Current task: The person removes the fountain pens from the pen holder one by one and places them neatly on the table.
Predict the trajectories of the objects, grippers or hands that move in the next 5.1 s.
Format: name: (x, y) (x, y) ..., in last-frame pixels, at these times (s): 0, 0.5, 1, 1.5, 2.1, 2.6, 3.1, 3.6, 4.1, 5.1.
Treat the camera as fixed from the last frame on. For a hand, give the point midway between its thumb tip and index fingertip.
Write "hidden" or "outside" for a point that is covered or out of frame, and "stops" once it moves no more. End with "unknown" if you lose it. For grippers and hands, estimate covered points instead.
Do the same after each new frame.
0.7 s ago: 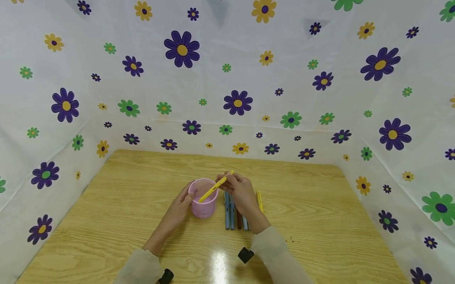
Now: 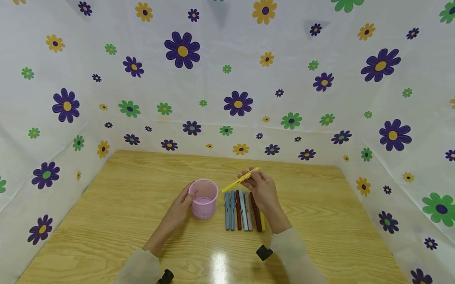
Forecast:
yellow fountain pen: (240, 180) (258, 182) (272, 189) (278, 195) (281, 200) (275, 208) (273, 210) (271, 210) stops
right hand: (251, 169) (266, 172) (278, 177) (284, 181) (284, 186) (277, 190) (274, 193) (271, 194) stops

